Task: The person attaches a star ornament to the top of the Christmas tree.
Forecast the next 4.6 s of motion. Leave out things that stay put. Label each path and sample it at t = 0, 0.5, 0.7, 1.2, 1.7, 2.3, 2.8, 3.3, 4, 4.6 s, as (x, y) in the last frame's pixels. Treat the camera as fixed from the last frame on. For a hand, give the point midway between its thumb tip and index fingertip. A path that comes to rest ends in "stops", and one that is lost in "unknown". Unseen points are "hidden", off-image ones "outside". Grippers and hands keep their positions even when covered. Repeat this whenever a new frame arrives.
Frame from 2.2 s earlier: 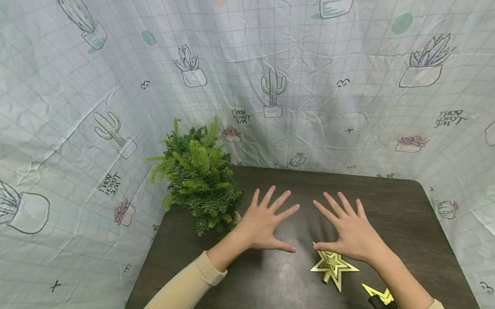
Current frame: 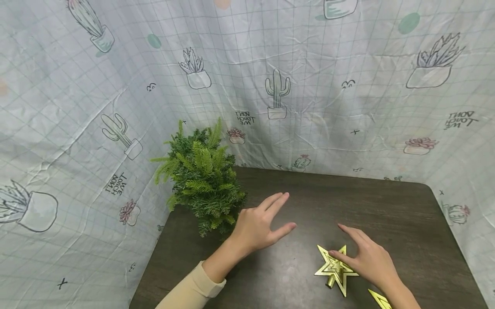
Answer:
left hand: (300, 209) (298, 204) (297, 203) (287, 194) (266, 180) (232, 157) (210, 145) (209, 143) (210, 150) (210, 151)
right hand: (341, 237) (344, 244) (344, 247) (347, 253) (349, 258) (348, 260) (347, 262) (346, 264) (348, 267) (349, 269)

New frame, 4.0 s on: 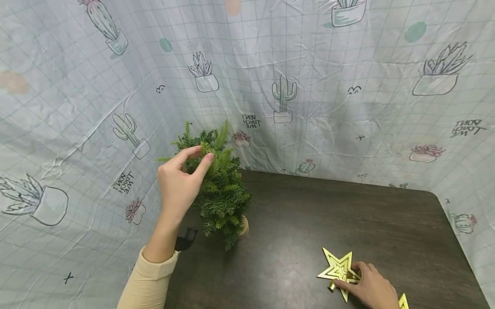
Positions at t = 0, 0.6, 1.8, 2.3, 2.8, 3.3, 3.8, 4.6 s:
gold star tree topper: (340, 269) (340, 269) (344, 269) (345, 266) (345, 260) (345, 256) (346, 254) (350, 249)
small dense artificial Christmas tree: (223, 193) (223, 193) (222, 192) (222, 192) (223, 193) (226, 192) (229, 190) (240, 188)
left hand: (217, 150) (218, 151) (217, 152) (217, 152) (216, 151) (216, 150) (221, 148) (236, 146)
right hand: (351, 273) (353, 275) (362, 283) (362, 271) (368, 264) (370, 258) (373, 256) (376, 255)

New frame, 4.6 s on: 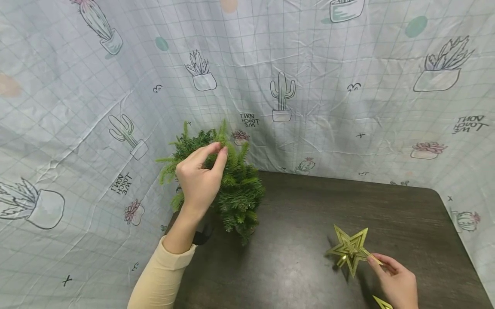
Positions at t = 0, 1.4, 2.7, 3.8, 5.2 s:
gold star tree topper: (350, 249) (350, 242) (348, 239) (346, 237) (349, 231)
small dense artificial Christmas tree: (237, 190) (264, 181) (283, 171) (276, 169) (276, 169)
left hand: (233, 146) (266, 137) (289, 125) (284, 125) (260, 142)
right hand: (377, 254) (377, 249) (377, 246) (376, 245) (379, 238)

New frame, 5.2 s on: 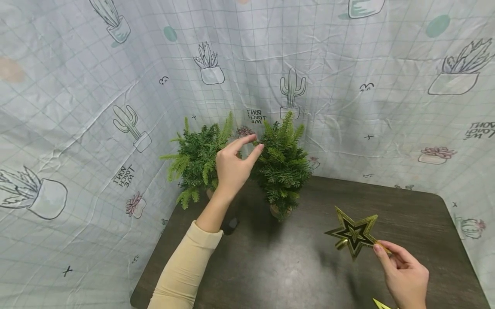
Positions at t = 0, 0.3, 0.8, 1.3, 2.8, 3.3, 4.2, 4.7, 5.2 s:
gold star tree topper: (354, 233) (356, 229) (357, 220) (356, 209) (356, 178) (357, 167) (352, 149) (350, 135) (345, 121)
right hand: (385, 242) (387, 238) (389, 229) (388, 218) (393, 186) (394, 176) (390, 155) (389, 140) (385, 126)

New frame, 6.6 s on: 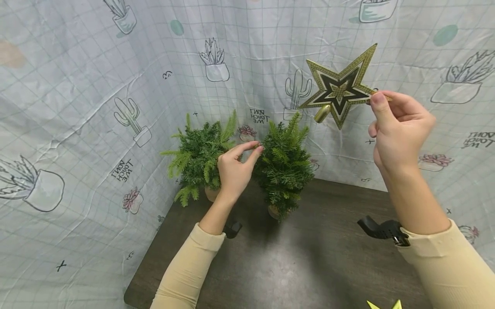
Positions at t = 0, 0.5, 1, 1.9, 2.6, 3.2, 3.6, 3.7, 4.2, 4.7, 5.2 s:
gold star tree topper: (339, 90) (331, 82) (320, 79) (304, 86) (300, 90) (294, 97) (297, 95) (298, 95) (305, 95) stops
right hand: (380, 95) (373, 85) (361, 80) (345, 79) (340, 83) (333, 89) (335, 90) (335, 90) (338, 99) (333, 119) (330, 137)

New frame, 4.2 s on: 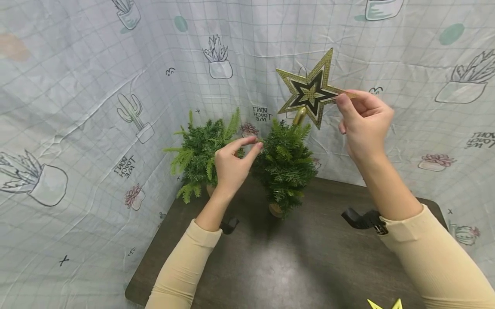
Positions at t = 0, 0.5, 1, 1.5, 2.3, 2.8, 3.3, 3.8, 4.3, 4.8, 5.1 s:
small dense artificial Christmas tree: (288, 167) (288, 167) (288, 167) (288, 167) (288, 167) (288, 167) (283, 166) (289, 178) stops
left hand: (268, 141) (257, 133) (234, 122) (212, 113) (209, 123) (211, 128) stops
right hand: (344, 97) (338, 117) (334, 135) (325, 151) (314, 161) (316, 161) (317, 161) (319, 160) (319, 159) (323, 161) (323, 164)

